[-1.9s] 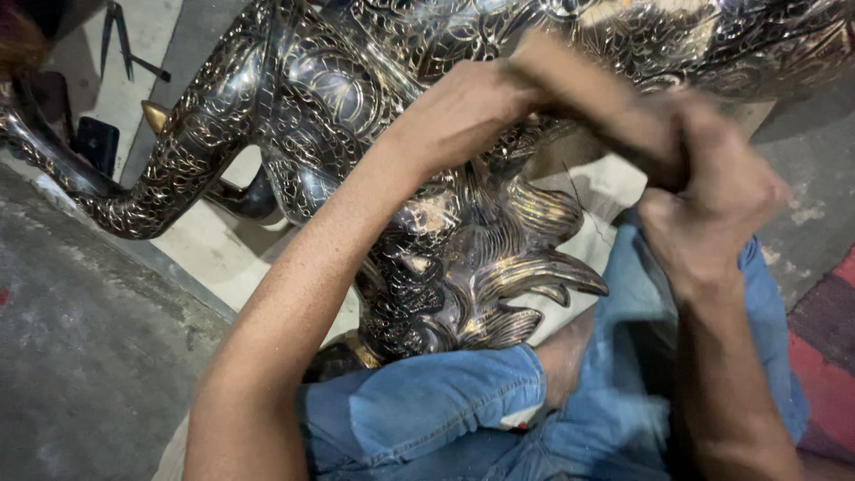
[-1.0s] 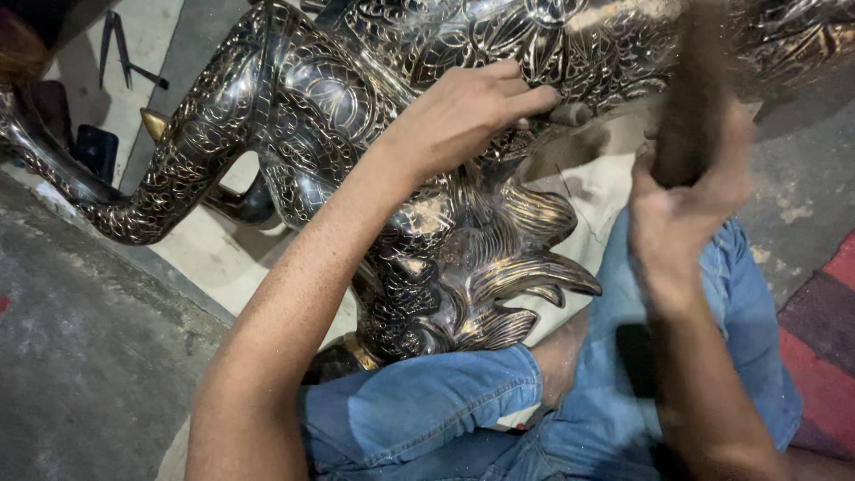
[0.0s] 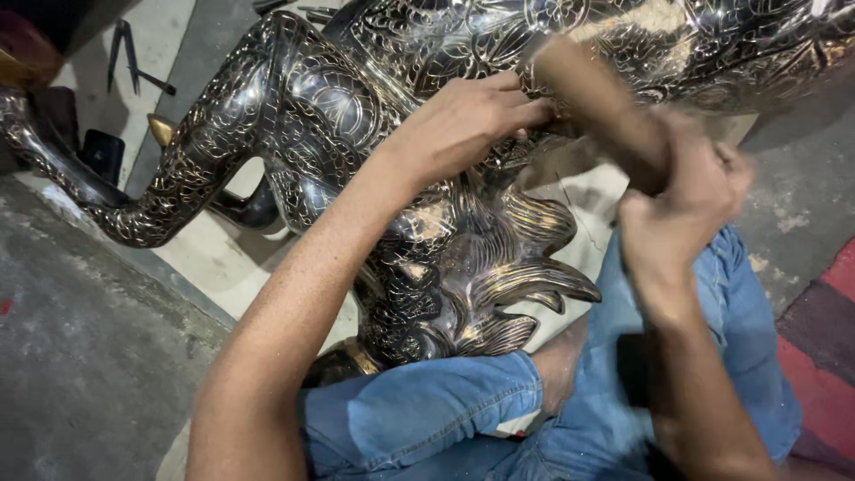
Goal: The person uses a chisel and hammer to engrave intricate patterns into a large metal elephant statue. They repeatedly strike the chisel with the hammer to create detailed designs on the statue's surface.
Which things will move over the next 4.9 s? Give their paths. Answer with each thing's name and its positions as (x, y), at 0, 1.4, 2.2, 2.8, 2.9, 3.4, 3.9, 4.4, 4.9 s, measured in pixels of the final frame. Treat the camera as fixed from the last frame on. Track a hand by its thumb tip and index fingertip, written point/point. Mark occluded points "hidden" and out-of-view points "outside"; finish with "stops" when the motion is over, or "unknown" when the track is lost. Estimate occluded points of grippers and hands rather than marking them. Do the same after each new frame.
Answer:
wooden mallet stick: (608, 114) (626, 110) (620, 127) (601, 139) (635, 142) (673, 104) (623, 96) (655, 115) (649, 104)
small metal chisel: (554, 126) (558, 125) (558, 125) (559, 128) (559, 129) (563, 104) (560, 115) stops
left hand: (517, 124)/(547, 108) (515, 118)/(547, 103) (515, 115)/(551, 107) (509, 114)/(543, 111) (497, 116)/(550, 106) (523, 118)/(552, 88) (514, 104)/(556, 93) stops
right hand: (637, 177)/(660, 112) (634, 173)/(660, 116) (649, 183)/(662, 129) (641, 178)/(664, 132) (642, 185)/(663, 129) (614, 175)/(643, 158) (643, 168)/(671, 108) (634, 169)/(691, 114) (632, 177)/(675, 119)

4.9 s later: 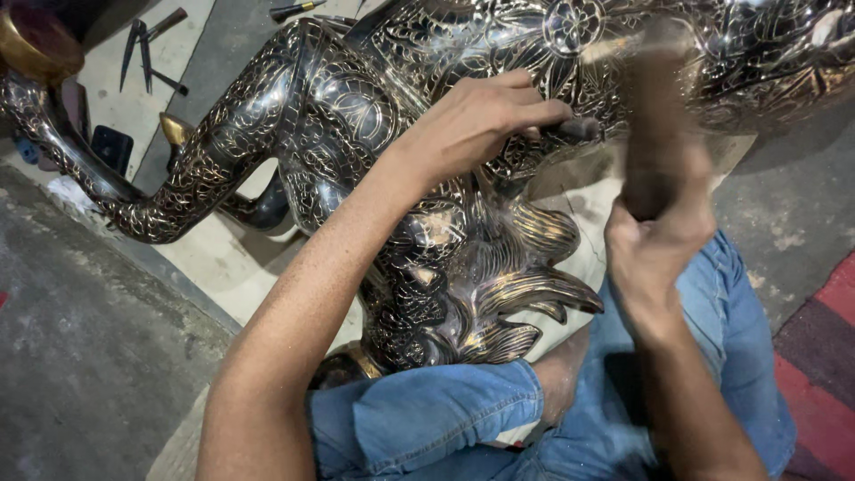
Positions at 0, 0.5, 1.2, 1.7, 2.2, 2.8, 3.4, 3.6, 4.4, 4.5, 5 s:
wooden mallet stick: (655, 123) (765, 123) (763, 110) (588, 121) (709, 126) (619, 120) (707, 102) (704, 108) (702, 126) (652, 113) (776, 133)
small metal chisel: (570, 128) (572, 117) (570, 118) (569, 120) (567, 123) (574, 117) (580, 111) (581, 113) (581, 122) stops
left hand: (520, 117)/(564, 107) (528, 122)/(563, 101) (532, 111)/(567, 107) (525, 111)/(546, 115) (525, 111)/(560, 107) (510, 102)/(557, 106) (537, 123)/(570, 96) (542, 126)/(573, 102) stops
right hand: (636, 192)/(680, 138) (668, 173)/(735, 127) (647, 160)/(677, 116) (656, 171)/(666, 129) (645, 169)/(683, 119) (642, 182)/(655, 140) (611, 168)/(652, 141) (619, 169)/(658, 148) (667, 163)/(693, 123) (658, 168)/(682, 128) (653, 166)/(698, 120)

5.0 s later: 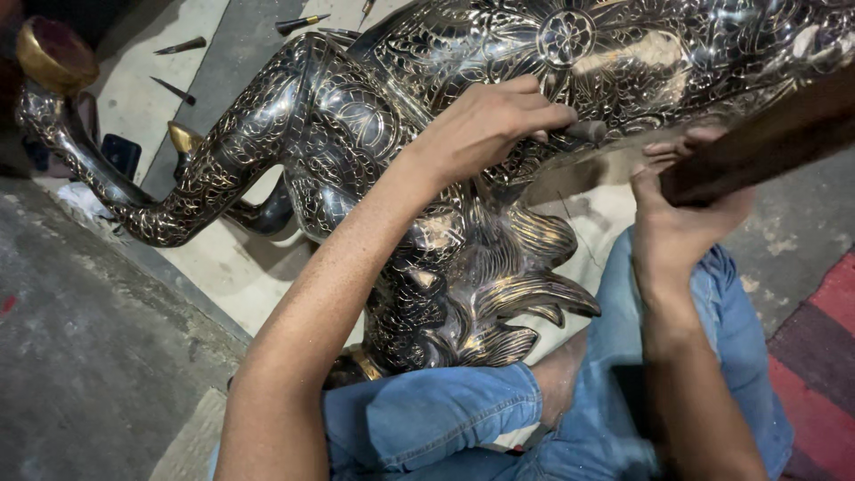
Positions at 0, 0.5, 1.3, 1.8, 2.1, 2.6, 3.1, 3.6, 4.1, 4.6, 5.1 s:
wooden mallet stick: (761, 140) (675, 151) (758, 139) (630, 109) (679, 105) (646, 119) (714, 120) (651, 131) (646, 133) (627, 134) (754, 181)
small metal chisel: (578, 131) (577, 129) (578, 130) (577, 126) (571, 110) (569, 110) (579, 133) (576, 138) (577, 139) (574, 140) (574, 166)
left hand: (543, 130)/(571, 116) (541, 130)/(566, 115) (540, 127)/(574, 118) (533, 124)/(574, 117) (527, 117)/(564, 101) (529, 120)/(566, 102) (542, 143)/(570, 120) (534, 137)/(569, 120) (532, 137)/(570, 121) (534, 135)/(574, 124) (528, 174)/(567, 148)
right hand: (646, 172)/(688, 129) (648, 165)/(689, 138) (648, 180)/(686, 135) (652, 180)/(662, 143) (650, 178)/(661, 152) (657, 179)/(667, 150) (636, 184)/(680, 144) (652, 186)/(673, 151) (651, 193)/(680, 144) (642, 201)/(658, 153) (648, 243)/(673, 235)

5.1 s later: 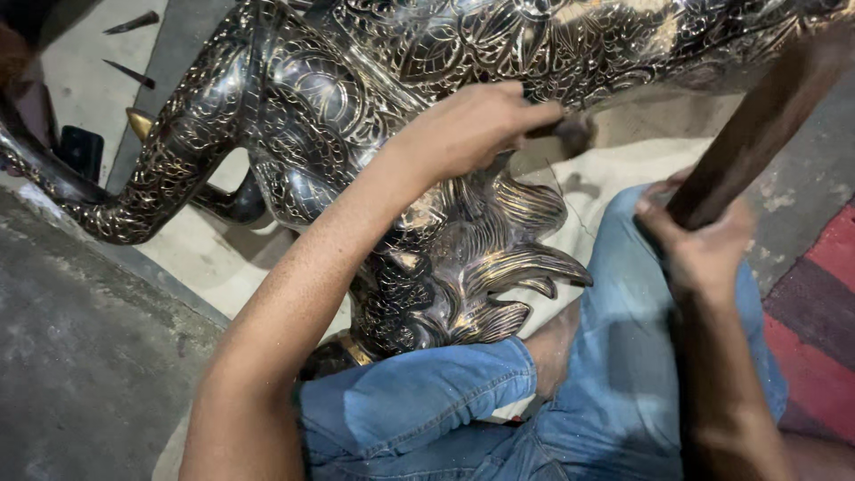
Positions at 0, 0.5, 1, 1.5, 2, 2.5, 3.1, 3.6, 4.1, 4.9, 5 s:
wooden mallet stick: (751, 134) (658, 153) (628, 159) (586, 149) (641, 160) (598, 149) (590, 146) (596, 151) (633, 154) (627, 164) (600, 144)
small metal chisel: (561, 130) (552, 147) (545, 156) stops
left hand: (514, 141)/(553, 111) (511, 148)/(544, 128) (511, 153)/(540, 136) (512, 153)/(529, 138) (511, 154)/(535, 134) (510, 151)/(531, 136) (513, 150)/(532, 135) (508, 153)/(533, 137) (510, 145)/(535, 130) (504, 146)/(534, 133) (508, 136)/(542, 122)
right hand: (641, 206)/(667, 196) (565, 229)/(593, 217) (548, 222)/(598, 207) (554, 214)/(598, 198) (564, 207)/(608, 200) (560, 211)/(611, 188) (561, 207)/(613, 176) (569, 205)/(629, 176) (570, 206)/(616, 172) (581, 202)/(632, 174) (579, 204)/(627, 171)

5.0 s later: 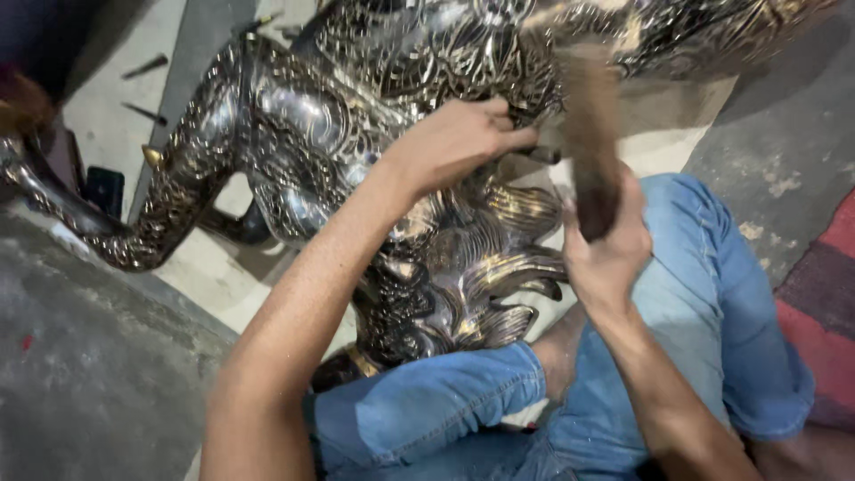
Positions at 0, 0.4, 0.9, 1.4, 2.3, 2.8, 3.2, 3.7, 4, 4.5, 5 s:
wooden mallet stick: (592, 142) (605, 143) (615, 153) (611, 134) (664, 132) (615, 156) (624, 170) (574, 147) (622, 148) (583, 138) (621, 126)
small metal chisel: (537, 154) (539, 152) (540, 151) (537, 152) (539, 152) (540, 152) (537, 150) (539, 150) (537, 153) (536, 152) (541, 119)
right hand: (577, 203)/(620, 166) (577, 201)/(626, 167) (583, 192)/(634, 162) (584, 200)/(628, 169) (587, 197)/(629, 162) (581, 195)/(640, 169) (589, 198)/(640, 166) (591, 199)/(635, 166) (577, 202)/(632, 160) (574, 202)/(618, 153) (570, 198)/(614, 177)

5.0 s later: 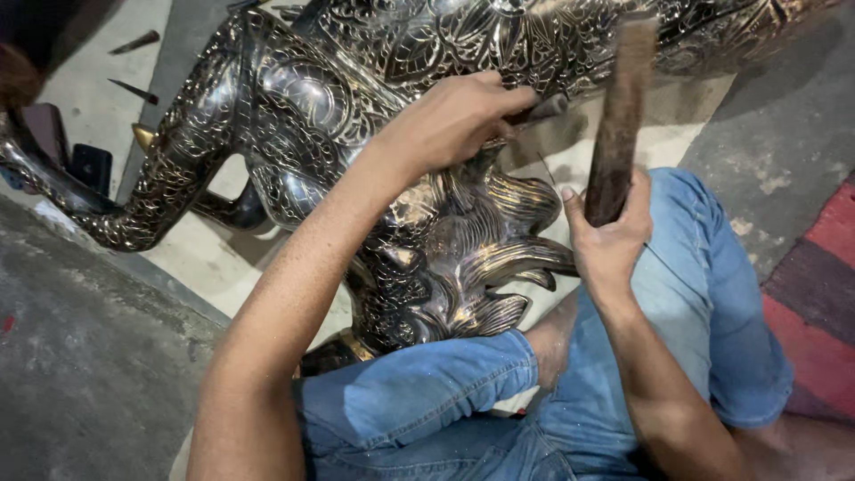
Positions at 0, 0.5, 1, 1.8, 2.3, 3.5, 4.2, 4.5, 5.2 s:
wooden mallet stick: (620, 120) (617, 136) (595, 141) (594, 140) (634, 142) (644, 131) (585, 119) (677, 129) (600, 147)
small metal chisel: (541, 110) (538, 130) (538, 137) (541, 136) (539, 137) (542, 124) stops
left hand: (508, 132)/(527, 100) (497, 135)/(525, 114) (498, 132)/(524, 118) (506, 132)/(530, 120) (505, 124)/(537, 116) (490, 122)/(537, 102) (500, 125)/(533, 108) (492, 124)/(533, 109) (499, 125)/(528, 108)
right hand: (566, 191)/(610, 171) (559, 194)/(604, 181) (562, 195)/(604, 174) (576, 188)/(612, 165) (576, 190)/(612, 171) (561, 194)/(606, 183) (577, 188)/(606, 162) (583, 185)/(621, 160) (583, 178)/(625, 165)

